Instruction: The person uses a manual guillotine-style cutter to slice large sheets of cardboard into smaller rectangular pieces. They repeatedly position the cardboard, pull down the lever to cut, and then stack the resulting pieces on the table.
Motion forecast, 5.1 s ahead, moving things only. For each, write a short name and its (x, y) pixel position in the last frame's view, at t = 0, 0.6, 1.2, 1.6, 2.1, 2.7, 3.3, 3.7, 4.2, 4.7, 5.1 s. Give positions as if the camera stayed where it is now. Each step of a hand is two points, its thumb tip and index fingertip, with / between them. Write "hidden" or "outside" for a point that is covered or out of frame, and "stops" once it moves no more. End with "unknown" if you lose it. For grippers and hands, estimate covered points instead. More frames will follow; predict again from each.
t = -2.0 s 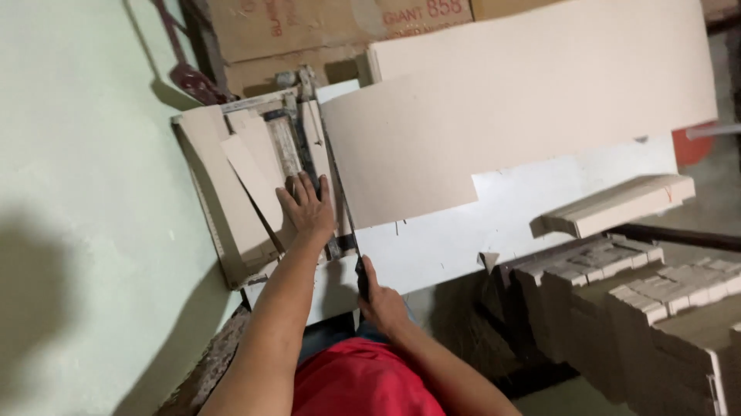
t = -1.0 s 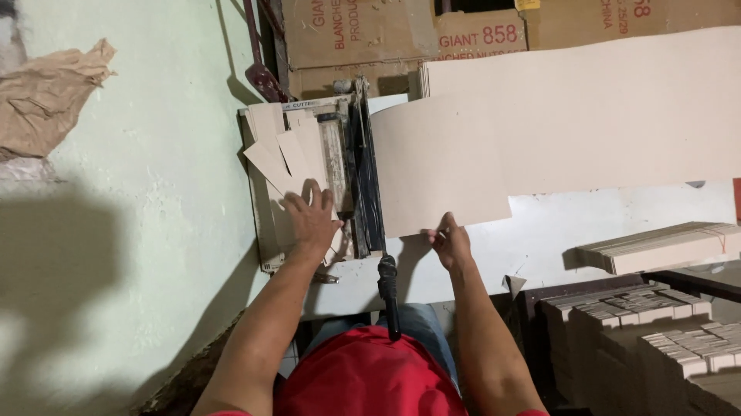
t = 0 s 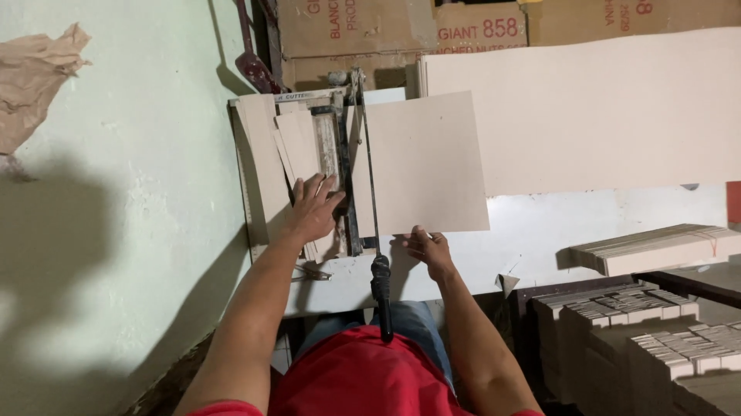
beige cardboard sheet: (417, 165) (414, 166) (423, 162) (423, 162) (423, 162) (427, 180) (404, 169) (403, 168) (414, 167) (414, 167) (416, 176)
left hand: (331, 216)/(342, 194) (358, 219)/(344, 186) (357, 219)/(354, 173) (357, 198)/(361, 201) (335, 223)/(330, 226) (328, 227)/(328, 204) (364, 220)/(352, 174) (357, 215)/(351, 172) (356, 221)/(351, 172) (364, 238)/(357, 240) (325, 227)/(325, 204)
right hand: (416, 225)/(412, 233) (405, 233)/(404, 248) (377, 282)/(388, 250) (390, 229)/(385, 215) (364, 227)/(362, 218) (439, 233)/(440, 243) (405, 230)/(402, 239) (350, 290)/(381, 250) (375, 285)/(383, 254) (402, 247)/(400, 252) (438, 226)/(438, 237)

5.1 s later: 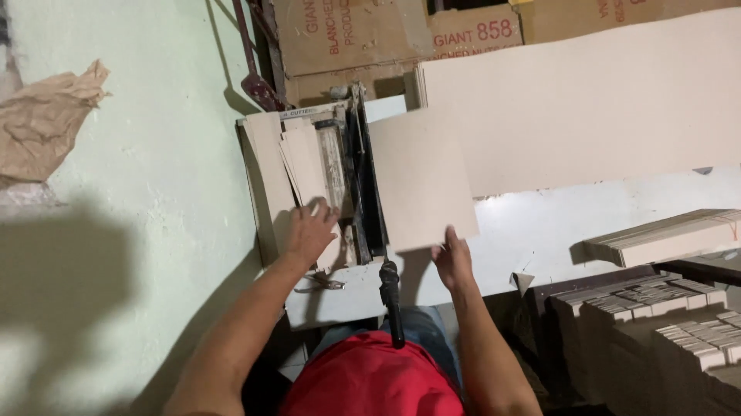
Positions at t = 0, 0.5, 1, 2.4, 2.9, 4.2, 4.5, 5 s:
beige cardboard sheet: (423, 178) (403, 177) (403, 171) (410, 169) (410, 192) (401, 169) (401, 169) (405, 177)
left hand: (336, 233)/(335, 211) (342, 210)/(340, 187) (366, 222)/(357, 184) (342, 241)/(342, 240) (353, 227)/(349, 226) (371, 225)/(365, 183) (365, 248)/(372, 234) (340, 237)/(340, 230)
right hand: (447, 226)/(448, 237) (415, 234)/(415, 241) (394, 247)/(400, 243) (441, 215)/(465, 194) (445, 236)/(449, 217) (380, 295)/(401, 255) (412, 234)/(430, 225) (433, 219)/(436, 208)

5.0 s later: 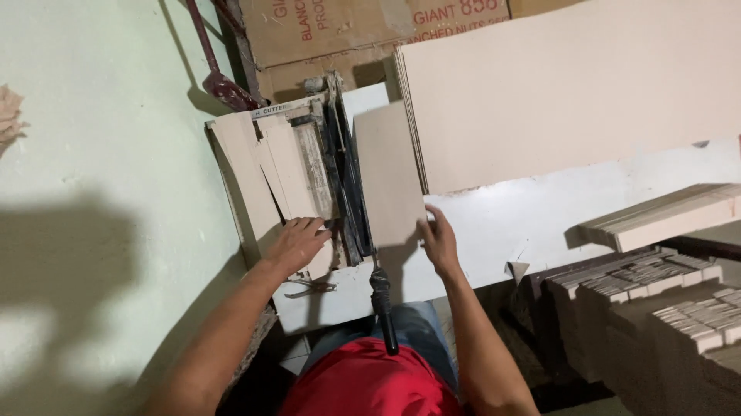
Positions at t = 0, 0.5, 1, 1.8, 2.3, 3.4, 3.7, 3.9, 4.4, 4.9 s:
beige cardboard sheet: (389, 176) (367, 178) (368, 175) (379, 176) (381, 178) (356, 177) (357, 177) (359, 181) (369, 179) (368, 178)
left hand: (325, 244)/(325, 236) (356, 225)/(343, 190) (353, 231)/(336, 207) (356, 228)/(349, 183) (339, 256)/(340, 256) (355, 222)/(342, 188) (347, 214)/(338, 178) (350, 221)/(341, 177) (356, 216)/(360, 189) (326, 241)/(324, 243)
right hand: (420, 219)/(423, 206) (402, 218)/(404, 207) (349, 305)/(379, 255) (369, 300)/(384, 262) (387, 241)/(409, 210) (381, 224)/(387, 212) (382, 241)/(388, 222) (349, 304)/(379, 259) (362, 291)/(382, 259) (375, 220)/(392, 207)

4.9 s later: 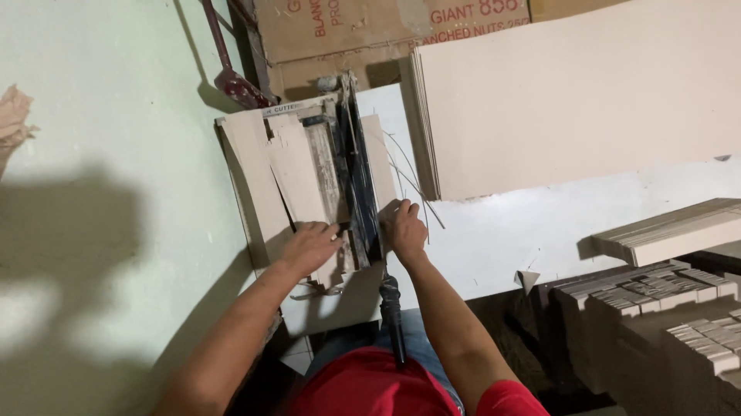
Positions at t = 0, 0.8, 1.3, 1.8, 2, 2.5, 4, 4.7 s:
beige cardboard sheet: (380, 179) (364, 193) (356, 181) (353, 176) (359, 177) (362, 181) hidden hidden
thin cardboard trimmings: (411, 183) (411, 183) (411, 183) (411, 183) (411, 183) (411, 183) (411, 183) (388, 171)
left hand: (335, 242)/(333, 244) (340, 242)/(338, 237) (351, 227)/(351, 201) (353, 213)/(350, 178) (348, 223)/(352, 175) (370, 218)/(361, 186) (337, 326)/(319, 301) (349, 409)/(332, 397)
right hand: (385, 221)/(403, 209) (382, 223)/(383, 212) (376, 210)/(371, 201) (375, 273)/(393, 242) (375, 302)/(390, 263) (371, 306)/(394, 265) (430, 248)/(439, 235) (400, 186)/(401, 163)

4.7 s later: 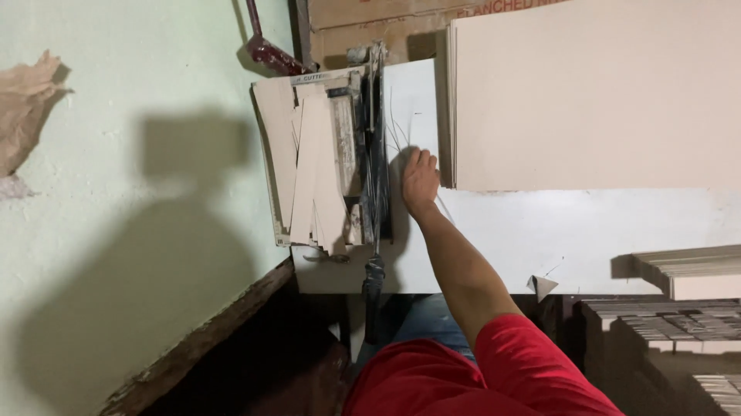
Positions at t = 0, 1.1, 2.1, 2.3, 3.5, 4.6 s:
bundle of cut cardboard strips: (303, 165) (303, 165) (307, 173) (318, 171) (320, 174) (302, 172)
left hand: (333, 373)/(322, 360) (309, 290)/(310, 281) (290, 223)/(269, 210) (291, 192)/(267, 185) (291, 190)/(276, 180) (248, 176)/(259, 185)
right hand: (414, 173)/(418, 150) (493, 357)/(509, 345) (321, 174)/(343, 158) (318, 171)/(336, 166) (281, 178)/(324, 175) (262, 165)/(296, 161)

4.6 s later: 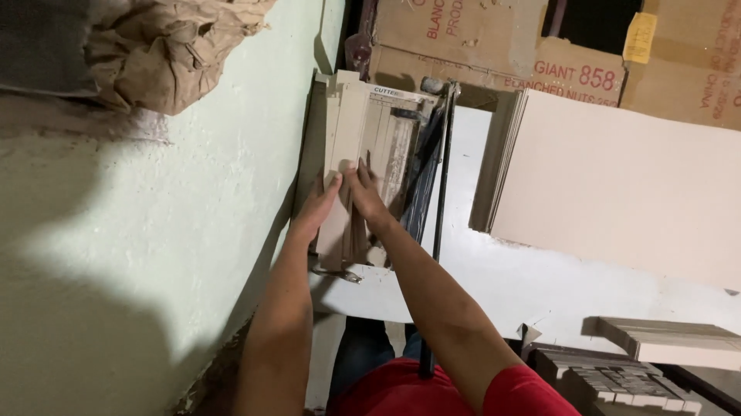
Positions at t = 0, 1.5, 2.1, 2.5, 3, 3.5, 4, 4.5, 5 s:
bundle of cut cardboard strips: (343, 173) (340, 261) (394, 259) (600, 320) (527, 307) (515, 297) (510, 301) (514, 288) (627, 354)
left hand: (341, 168)/(320, 177) (343, 262)/(331, 257) (405, 365)/(416, 328) (591, 408)/(572, 309) (492, 320)/(522, 288) (486, 319)/(516, 276) (485, 314)/(516, 278) (496, 308)/(523, 269) (571, 391)/(583, 319)
right hand: (347, 159)/(360, 163) (336, 251)/(357, 243) outside/(524, 351) (563, 360)/(547, 320) (530, 345)/(561, 328) (499, 322)/(532, 295) (511, 319)/(540, 287) (529, 318)/(562, 296) (576, 372)/(573, 353)

